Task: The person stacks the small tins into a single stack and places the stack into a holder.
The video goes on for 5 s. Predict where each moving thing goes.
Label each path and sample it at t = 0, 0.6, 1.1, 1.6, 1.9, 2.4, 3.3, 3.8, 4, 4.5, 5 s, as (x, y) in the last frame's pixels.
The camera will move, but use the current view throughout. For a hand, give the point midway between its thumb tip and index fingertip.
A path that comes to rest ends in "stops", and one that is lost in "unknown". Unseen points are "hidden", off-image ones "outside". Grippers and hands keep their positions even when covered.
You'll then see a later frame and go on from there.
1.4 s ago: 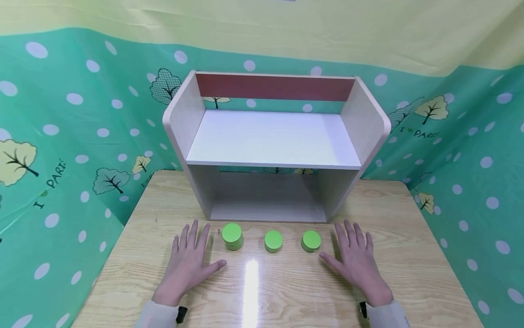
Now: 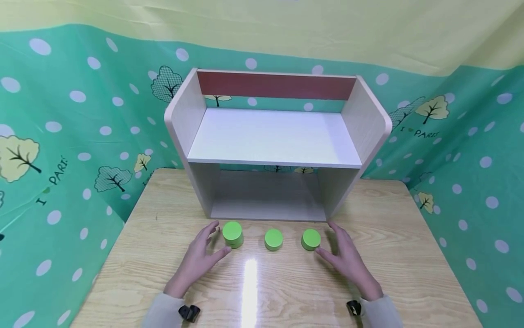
small green round tin: (311, 240) (311, 240) (311, 240) (311, 239) (311, 239) (311, 240) (307, 237) (301, 236) (299, 234) (294, 233) (287, 233)
right hand: (321, 236) (317, 238) (313, 238) (312, 238) (312, 238) (311, 238) (308, 235) (302, 233) (300, 232) (294, 231) (288, 231)

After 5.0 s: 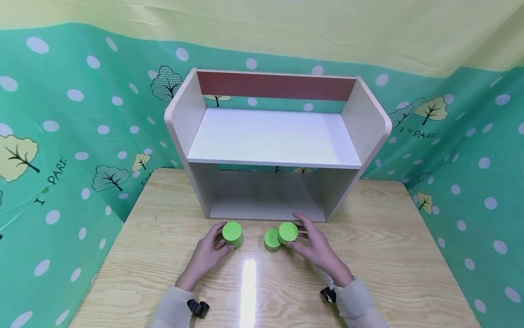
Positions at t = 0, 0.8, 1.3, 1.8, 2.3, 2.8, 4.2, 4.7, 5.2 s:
small green round tin: (287, 233) (276, 229) (268, 226) (254, 225) (240, 226) (230, 227) stops
right hand: (288, 231) (275, 227) (267, 223) (253, 222) (237, 223) (228, 224) (234, 223) (252, 223) (266, 228)

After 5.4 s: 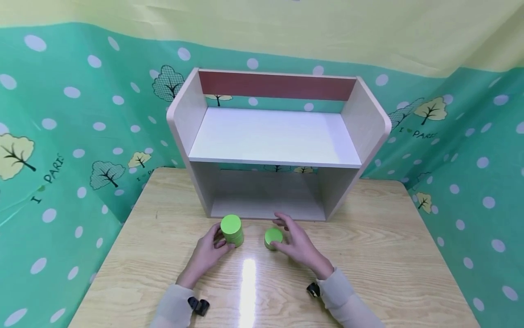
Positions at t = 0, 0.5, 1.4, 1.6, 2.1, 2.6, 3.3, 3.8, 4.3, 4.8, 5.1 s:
small green round tin: (273, 238) (273, 238) (274, 239) (274, 238) (273, 238) (272, 238) (270, 235) (268, 228) (262, 223) (257, 219) (253, 218)
right hand: (270, 230) (271, 234) (271, 236) (271, 236) (271, 236) (270, 235) (268, 230) (266, 225) (260, 219) (255, 216) (251, 215)

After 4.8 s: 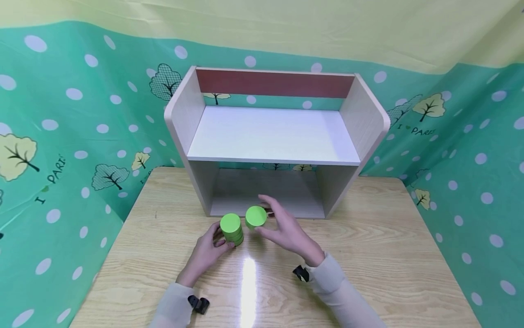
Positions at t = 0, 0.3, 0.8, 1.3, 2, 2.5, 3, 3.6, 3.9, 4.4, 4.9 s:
small green round tin: (256, 218) (252, 217) (243, 215) (237, 216) (230, 217) stops
right hand: (254, 215) (250, 214) (241, 212) (233, 211) (226, 213) (225, 214) (233, 218) (237, 225) (234, 227) stops

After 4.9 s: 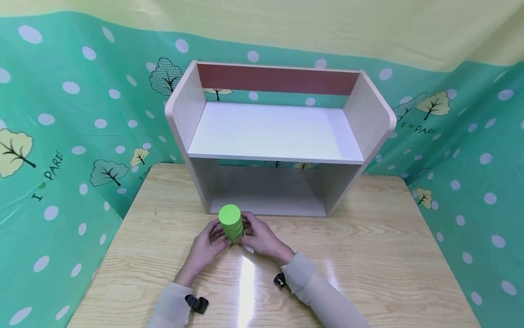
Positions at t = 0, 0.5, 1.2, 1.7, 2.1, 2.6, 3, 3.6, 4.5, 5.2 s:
taller green round tin: (233, 238) (233, 238) (236, 237) (243, 236) (248, 237) (255, 239) (259, 239) (265, 237) (268, 234) (269, 230)
small green round tin: (232, 231) (231, 230) (235, 229) (242, 229) (247, 229) (255, 230) (260, 230) (266, 228) (269, 224) (271, 220)
small green round tin: (230, 217) (230, 217) (233, 216) (240, 215) (246, 215) (254, 216) (260, 215) (266, 213) (269, 209) (272, 204)
left hand: (222, 232) (222, 232) (225, 231) (231, 231) (237, 231) (244, 232) (249, 232) (255, 230) (257, 227) (259, 224)
right hand: (232, 228) (232, 228) (235, 228) (241, 228) (247, 229) (255, 230) (260, 231) (267, 229) (271, 226) (273, 222)

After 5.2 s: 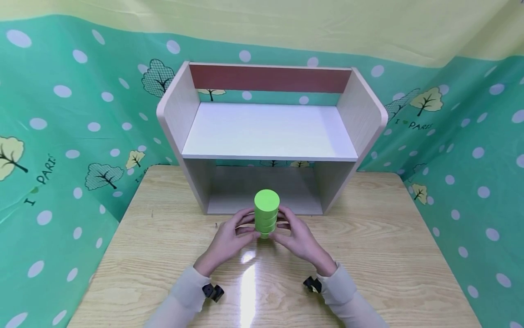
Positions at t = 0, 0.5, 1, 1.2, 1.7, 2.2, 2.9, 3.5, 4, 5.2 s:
taller green round tin: (265, 230) (265, 227) (265, 224) (266, 223) (267, 218) (269, 212) (269, 200) (271, 187) (271, 173) (275, 146)
small green round tin: (266, 219) (266, 215) (266, 213) (266, 211) (268, 205) (269, 198) (270, 183) (273, 168) (272, 152) (277, 122)
small green round tin: (267, 203) (267, 199) (267, 194) (267, 193) (269, 186) (270, 177) (272, 159) (274, 143) (274, 125) (279, 95)
left hand: (255, 223) (253, 220) (254, 218) (254, 217) (255, 212) (257, 206) (257, 193) (259, 179) (258, 165) (261, 136)
right hand: (269, 221) (269, 219) (269, 217) (269, 216) (272, 210) (274, 204) (275, 190) (276, 177) (277, 163) (280, 137)

